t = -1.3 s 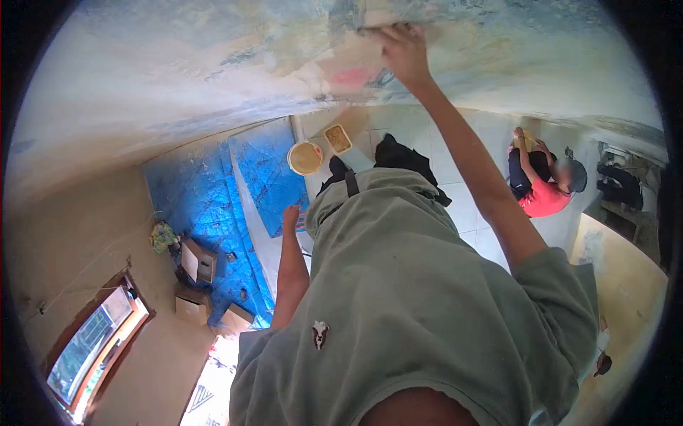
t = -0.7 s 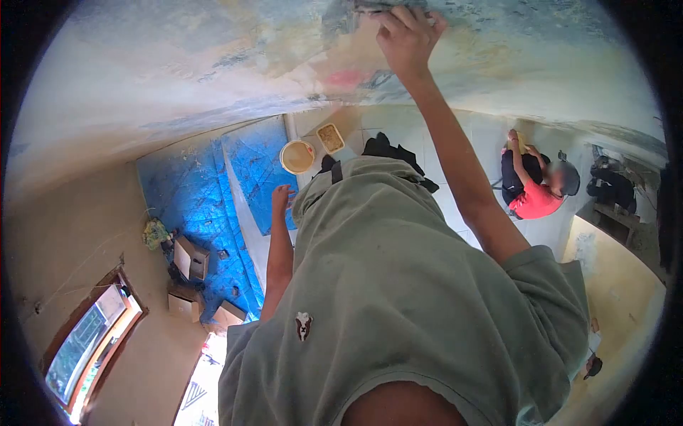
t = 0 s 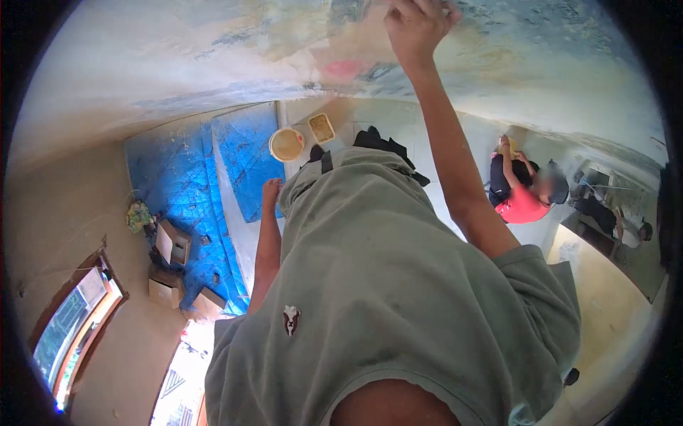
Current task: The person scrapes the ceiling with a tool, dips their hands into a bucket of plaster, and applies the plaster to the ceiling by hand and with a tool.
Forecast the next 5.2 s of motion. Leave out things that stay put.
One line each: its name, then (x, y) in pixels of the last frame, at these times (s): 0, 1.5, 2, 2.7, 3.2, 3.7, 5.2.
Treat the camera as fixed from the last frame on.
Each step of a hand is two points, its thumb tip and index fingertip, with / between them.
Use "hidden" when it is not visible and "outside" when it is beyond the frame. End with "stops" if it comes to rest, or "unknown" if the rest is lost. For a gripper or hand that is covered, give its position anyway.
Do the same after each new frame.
small flat scraping tool: (423, 4) (405, 9) (387, 30) outside outside outside hidden
left hand: (277, 178)/(281, 177) (278, 178)/(282, 177) (275, 192)/(276, 192) (273, 185)/(274, 183) (273, 187)/(275, 186) (274, 186)/(276, 186) (274, 182)/(276, 179)
right hand: (397, 8)/(387, 4) (394, 20)/(381, 15) (386, 41)/(375, 35) (402, 6)/outside outside (394, 3)/outside unknown

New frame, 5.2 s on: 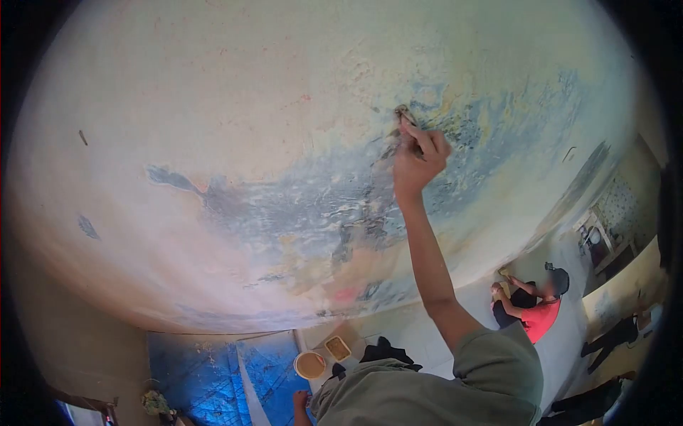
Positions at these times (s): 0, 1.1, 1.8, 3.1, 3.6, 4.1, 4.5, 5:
small flat scraping tool: (416, 127) (372, 226) (381, 231) (371, 251) (390, 234) (372, 249) (381, 265) (422, 239)
left hand: (306, 390)/(308, 388) (313, 399)/(311, 401) (311, 400)/(313, 399) (309, 400)/(310, 400) (305, 398)/(308, 398) (307, 393)/(309, 392) (313, 396)/(313, 396) (335, 379)/(335, 381)
right hand: (395, 147)/(388, 137) (366, 239)/(359, 240) (374, 248)/(366, 243) (372, 257)/(364, 254) (384, 243)/(378, 240) (369, 258)/(363, 257) (381, 272)/(375, 268) (414, 249)/(411, 247)

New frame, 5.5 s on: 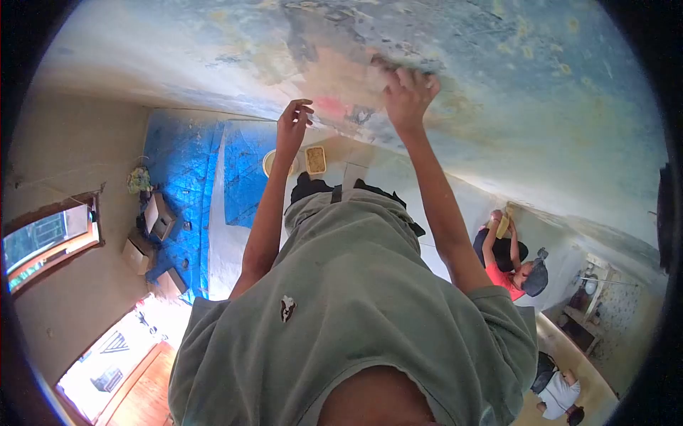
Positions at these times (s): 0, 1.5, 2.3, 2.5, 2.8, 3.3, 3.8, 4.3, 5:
small flat scraping tool: (402, 69) (332, 38) (323, 47) (322, 42) (328, 48) (328, 61) (328, 45) (333, 67) (326, 45)
left hand: (303, 111)/(310, 102) (238, 173)/(242, 174) (243, 195)/(247, 196) (242, 188)/(247, 188) stops
right hand: (392, 81)/(384, 74) (324, 49)/(311, 41) (317, 60)/(305, 55) (319, 55)/(303, 51) (322, 61)/(309, 58) (325, 69)/(315, 65) (326, 57)/(313, 54) (328, 78)/(321, 73) (320, 59)/(307, 49)

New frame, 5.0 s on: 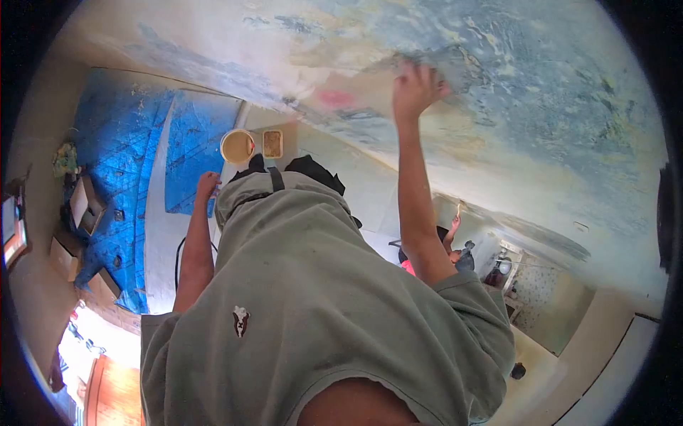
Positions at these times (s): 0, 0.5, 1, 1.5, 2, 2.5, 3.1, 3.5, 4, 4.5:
small flat scraping tool: (420, 70) (430, 76) (403, 77) (427, 64) (494, 67) (436, 90) (464, 101) (469, 108) (422, 149) (403, 160)
left hand: (216, 175)/(219, 176) (213, 174)/(216, 175) (219, 176)/(220, 177) (220, 181)/(219, 182) (216, 177)/(218, 177) (216, 184)/(217, 186) (217, 173)/(220, 174) (230, 168)/(232, 169) (260, 169)/(260, 175) (405, 167)/(399, 154)
right hand: (404, 77)/(401, 64) (414, 78)/(411, 66) (401, 82)/(395, 74) (411, 71)/(408, 59) (466, 61)/(467, 49) (421, 90)/(421, 84) (441, 98)/(443, 92) (448, 109)/(451, 102) (418, 152)/(423, 147) (405, 160)/(399, 149)

